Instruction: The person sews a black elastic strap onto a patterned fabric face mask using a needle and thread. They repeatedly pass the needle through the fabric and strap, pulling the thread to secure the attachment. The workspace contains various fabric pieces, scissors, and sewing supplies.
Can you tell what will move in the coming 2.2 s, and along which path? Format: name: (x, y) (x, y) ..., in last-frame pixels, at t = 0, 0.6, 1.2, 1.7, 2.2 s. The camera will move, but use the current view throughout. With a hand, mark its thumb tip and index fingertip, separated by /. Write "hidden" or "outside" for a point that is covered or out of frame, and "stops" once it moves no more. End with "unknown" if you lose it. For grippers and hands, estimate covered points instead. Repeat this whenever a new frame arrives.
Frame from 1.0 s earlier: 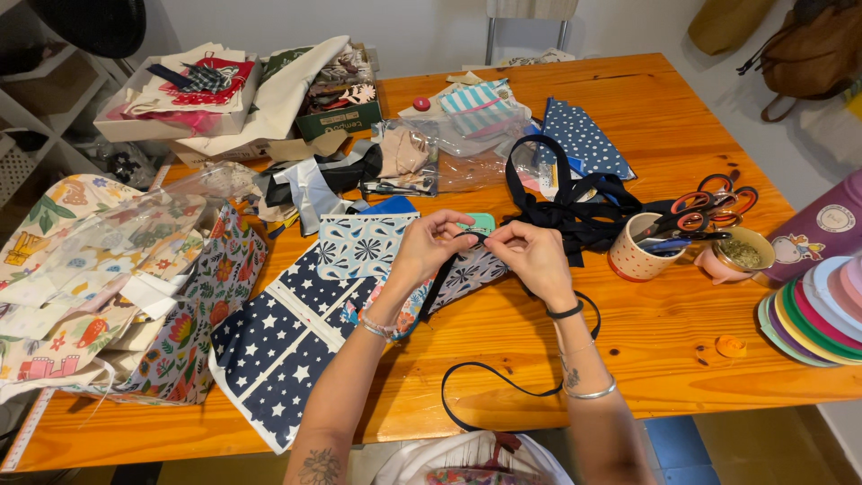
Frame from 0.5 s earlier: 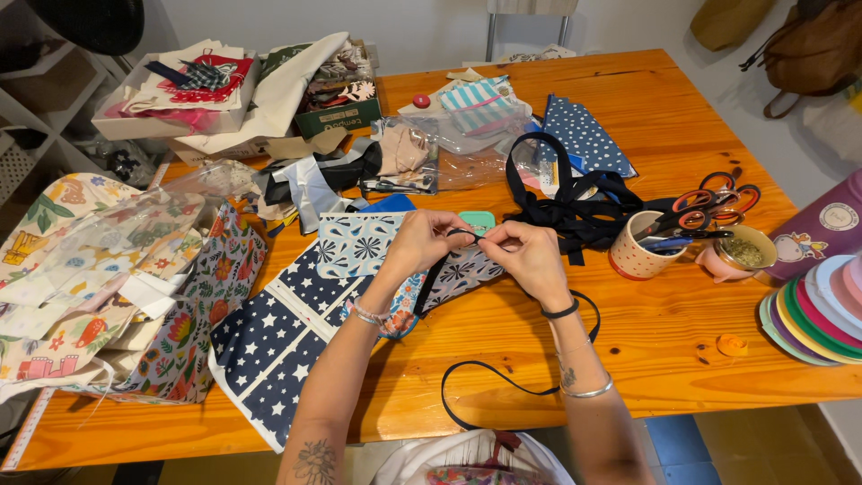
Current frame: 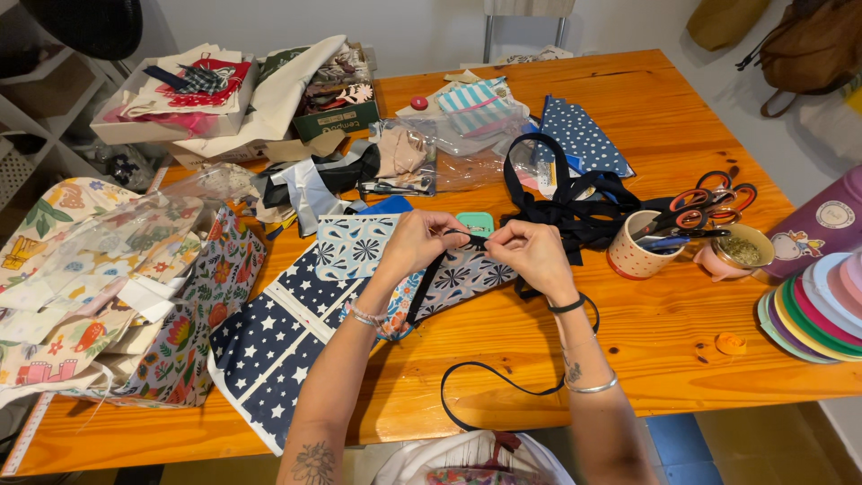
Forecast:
navy and white patterned face mask: (459, 279) (459, 279) (463, 297) (458, 287) (456, 285)
small sewing pin: hidden hidden hidden (498, 196) (484, 249)
left hand: (463, 242)/(468, 236) (468, 233)/(474, 233) (471, 275)/(473, 274) (457, 252)/(460, 250) (472, 246)/(478, 239)
right hand: (492, 249)/(491, 246) (485, 247)/(489, 244) (485, 226)/(481, 224) (484, 199)/(485, 195) (491, 252)/(493, 257)

